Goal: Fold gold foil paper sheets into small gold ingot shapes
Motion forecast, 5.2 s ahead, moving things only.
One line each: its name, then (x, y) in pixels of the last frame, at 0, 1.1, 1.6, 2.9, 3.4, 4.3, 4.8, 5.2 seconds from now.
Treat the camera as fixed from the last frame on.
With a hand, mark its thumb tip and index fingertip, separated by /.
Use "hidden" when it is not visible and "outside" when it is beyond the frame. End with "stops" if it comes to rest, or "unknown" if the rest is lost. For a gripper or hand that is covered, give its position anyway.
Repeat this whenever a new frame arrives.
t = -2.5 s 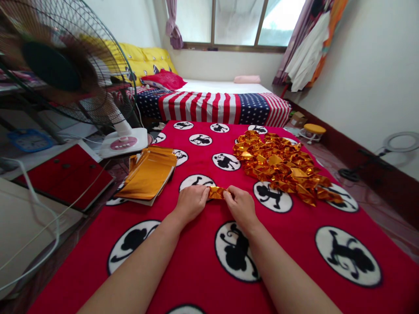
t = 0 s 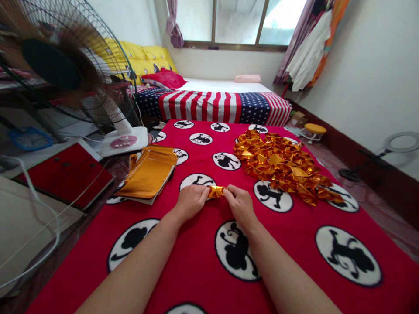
left hand: (210, 188)/(208, 197) (211, 185)/(213, 194) (210, 184)/(213, 193) (209, 183)/(208, 195) (208, 184)/(207, 191) (211, 181)/(212, 193) stops
right hand: (225, 189)/(230, 201) (224, 190)/(229, 201) (223, 188)/(227, 198) (227, 185)/(227, 184) (225, 187)/(222, 190) stops

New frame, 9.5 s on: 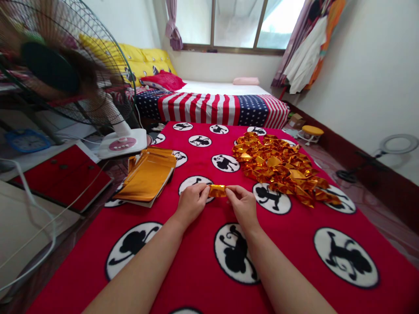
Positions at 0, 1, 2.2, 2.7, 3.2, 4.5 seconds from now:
folded gold foil paper piece: (217, 190) (219, 186) (217, 188) (233, 174) (244, 178) (221, 186)
left hand: (210, 187)/(209, 197) (211, 188)/(212, 182) (209, 184)/(204, 180) (204, 177)/(210, 183) (211, 182)/(211, 187) (215, 190)/(215, 190)
right hand: (226, 188)/(224, 188) (231, 188)/(231, 184) (228, 189)/(228, 186) (240, 184)/(237, 194) (250, 185)/(257, 191) (231, 192)/(236, 200)

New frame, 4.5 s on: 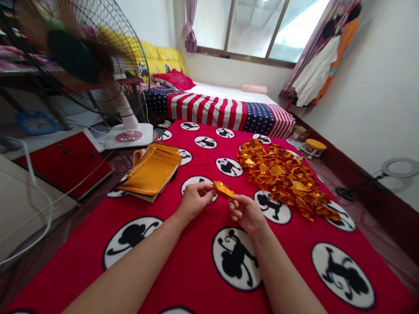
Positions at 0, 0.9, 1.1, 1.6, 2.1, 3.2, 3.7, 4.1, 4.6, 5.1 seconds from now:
folded gold foil paper piece: (224, 189) (225, 187) (227, 188) (227, 190) (220, 180) (221, 184) (223, 185) (218, 184) (226, 186) (224, 187)
left hand: (218, 192)/(218, 192) (217, 185)/(215, 188) (217, 187)/(215, 188) (218, 192)/(219, 195) (213, 183)/(211, 187) (219, 187)/(214, 189) (220, 188)/(216, 190) (215, 187)/(214, 188) (218, 189)/(213, 188) (219, 193)/(219, 190)
right hand: (234, 196)/(238, 205) (233, 196)/(234, 203) (235, 195)/(237, 203) (235, 193)/(238, 202) (240, 185)/(239, 199) (229, 190)/(230, 192) (227, 190)/(231, 186) (229, 189)/(231, 187) (233, 188)/(233, 192) (228, 192)/(229, 194)

